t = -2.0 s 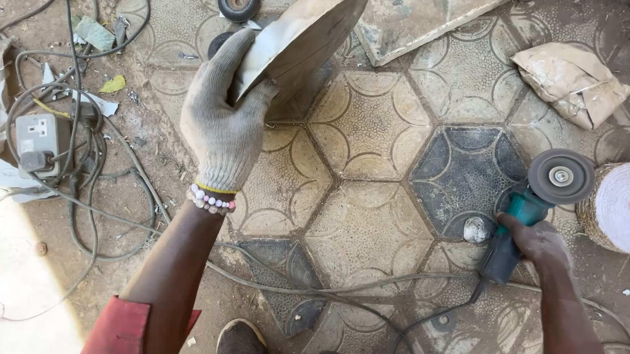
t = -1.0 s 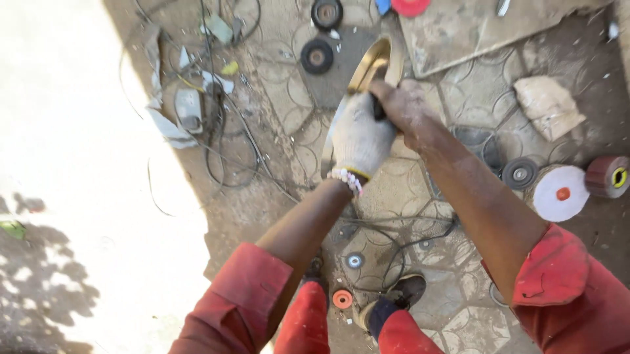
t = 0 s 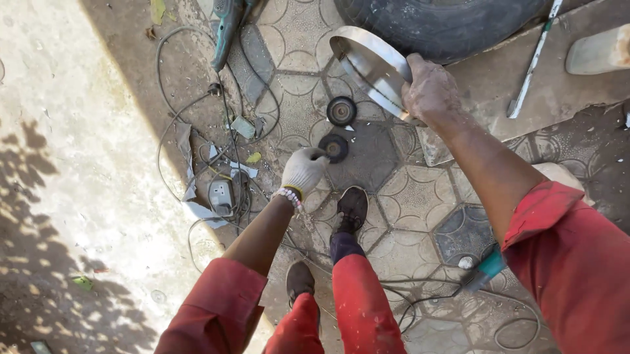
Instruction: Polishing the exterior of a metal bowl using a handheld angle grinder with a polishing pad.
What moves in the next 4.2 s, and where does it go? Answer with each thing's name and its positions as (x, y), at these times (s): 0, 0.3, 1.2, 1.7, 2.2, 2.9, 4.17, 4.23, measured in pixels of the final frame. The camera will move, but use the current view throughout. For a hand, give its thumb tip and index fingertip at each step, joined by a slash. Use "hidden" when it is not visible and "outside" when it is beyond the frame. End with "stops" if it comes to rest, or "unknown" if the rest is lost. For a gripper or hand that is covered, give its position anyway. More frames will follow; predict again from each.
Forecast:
round shallow metal bowl: (374, 71) (374, 66) (364, 63) (359, 70) (353, 87) (352, 46) (347, 33) (347, 33)
long straight grinder with brown polishing drum: (226, 29) (226, 29) outside outside (217, 6) (263, 21) outside outside
left hand: (324, 160)/(330, 156) (314, 153)/(319, 150) outside outside outside outside outside outside
right hand: (404, 86)/(406, 75) (408, 68)/(407, 53) (398, 36)/(407, 8) (390, 37)/(396, 15) (385, 41)/(387, 34) (397, 24)/outside (429, 178)/(437, 181) (413, 174)/(413, 176)

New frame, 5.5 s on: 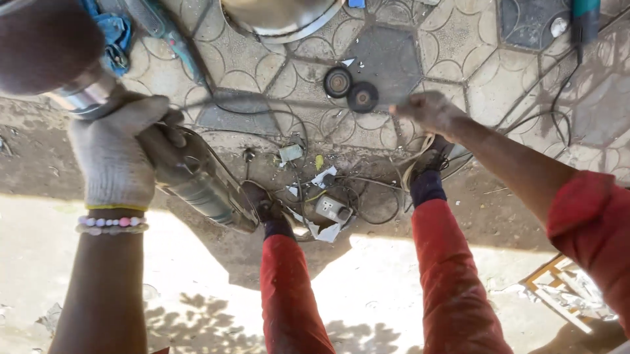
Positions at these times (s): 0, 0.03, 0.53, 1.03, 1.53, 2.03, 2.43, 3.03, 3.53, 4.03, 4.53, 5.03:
long straight grinder with brown polishing drum: (167, 157) (160, 158) (160, 144) (321, 165) (310, 167) (167, 102) (255, 160) (235, 158) (198, 170) (212, 163) (216, 166) (225, 162)
left hand: (168, 105)/(154, 109) (153, 103)/(140, 106) (146, 96)/(126, 91) (338, 146)/(328, 155) (334, 144)/(331, 139) (148, 21)/(118, 48) (281, 128)/(272, 119) (234, 116)/(215, 119) (197, 136)/(190, 144) (209, 128)/(204, 134) (217, 131)/(205, 137) (227, 122)/(207, 124)
right hand: (392, 110)/(400, 105) (385, 99)/(394, 90) outside outside (389, 73)/(342, 70) (398, 148)/(415, 178) (333, 23)/(350, 51) (373, 139)/(371, 134) (314, 160)/(326, 144) (313, 167)/(311, 165) (342, 200)/(343, 196) (332, 196)/(338, 192)

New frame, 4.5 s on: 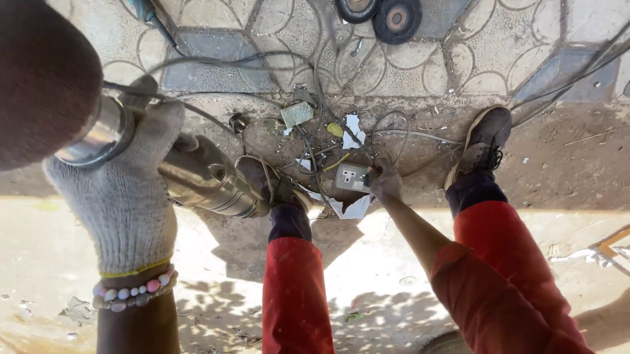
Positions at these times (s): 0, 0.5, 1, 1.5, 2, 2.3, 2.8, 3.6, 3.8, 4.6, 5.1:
long straight grinder with brown polishing drum: (182, 167) (193, 161) (239, 131) (254, 136) (220, 136) (210, 93) (237, 29) outside outside outside outside
left hand: (173, 108)/(151, 121) (182, 90)/(146, 99) (226, 40)/(189, 60) (242, 41)/(216, 65) (178, 22)/(159, 39) outside outside outside outside outside outside
right hand: (371, 168)/(371, 162) (358, 163)/(365, 157) (351, 179)/(362, 148) (349, 182)/(347, 164) (348, 158)/(345, 152) (321, 238)/(326, 202) (369, 230)/(368, 181) (481, 163)/(474, 154) (457, 181)/(452, 160) (402, 160)/(397, 156) (419, 176)/(434, 181)

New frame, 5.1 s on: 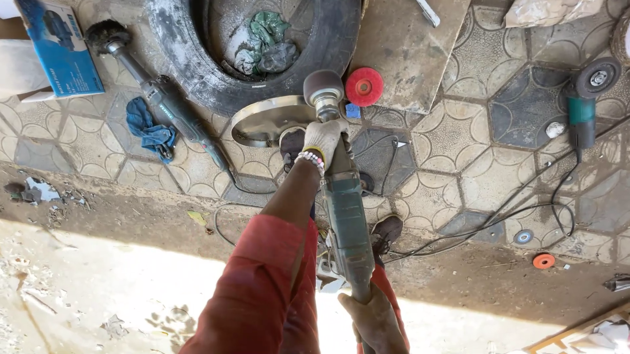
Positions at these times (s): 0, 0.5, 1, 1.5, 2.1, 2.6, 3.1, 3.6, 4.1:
long straight grinder with brown polishing drum: (343, 187) (316, 193) (301, 195) (334, 185) (332, 182) (323, 183) (335, 184) (341, 187) (270, 191)
left hand: (348, 128)/(344, 128) (314, 131)/(309, 129) (295, 128)/(287, 129) (336, 125)/(336, 126) (333, 123)/(327, 123) (326, 120)/(318, 125) (338, 125)/(331, 123) (344, 128)/(341, 126) (258, 129)/(256, 131)
right hand: (339, 296)/(348, 299) (327, 300)/(334, 298) (317, 299)/(329, 294) (336, 302)/(346, 306) (333, 295)/(344, 298) (324, 296)/(335, 300) (334, 298)/(342, 298) (341, 298)/(351, 299) (297, 295)/(315, 289)

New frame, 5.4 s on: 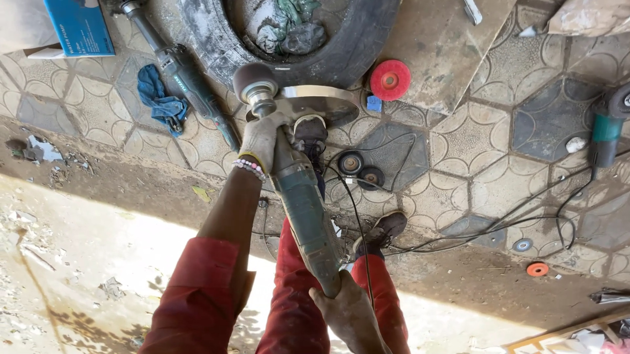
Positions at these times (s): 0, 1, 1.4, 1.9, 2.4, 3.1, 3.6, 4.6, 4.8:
long straight grinder with brown polishing drum: (293, 182) (300, 190) (363, 187) (327, 180) (330, 190) (319, 184) (351, 185) (340, 189) (368, 186)
left hand: (288, 119)/(286, 122) (293, 125)/(289, 129) (374, 131)/(370, 128) (334, 117)/(328, 119) (344, 131)/(335, 126) (328, 124)/(320, 121) (363, 128)/(355, 125) (356, 127)/(347, 125) (381, 134)/(378, 131)
right hand: (312, 290)/(329, 284) (321, 295)/(334, 291) (347, 294)/(356, 302) (329, 294)/(336, 284) (321, 303)/(335, 298) (319, 299)/(333, 293) (340, 297)/(351, 284) (326, 299)/(335, 298) (348, 288)/(362, 262)

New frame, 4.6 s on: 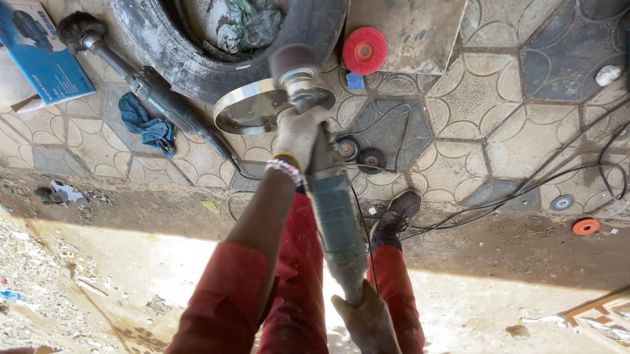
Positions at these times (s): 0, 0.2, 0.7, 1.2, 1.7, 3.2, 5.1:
long straight grinder with brown polishing drum: (329, 184) (360, 174) (321, 175) (301, 184) (265, 194) (358, 181) (295, 191)
left hand: (331, 115)/(322, 115) (364, 116)/(361, 112) (310, 103)/(304, 105) (282, 114)/(278, 115) (224, 138)/(226, 150) (346, 107)/(340, 110) (279, 121)/(273, 125)
right hand: (334, 299)/(346, 297) (356, 285)/(369, 255) (349, 295)/(364, 274) (340, 301)/(355, 275) (326, 151)/(336, 120) (386, 295)/(401, 291) (347, 289)/(355, 299)

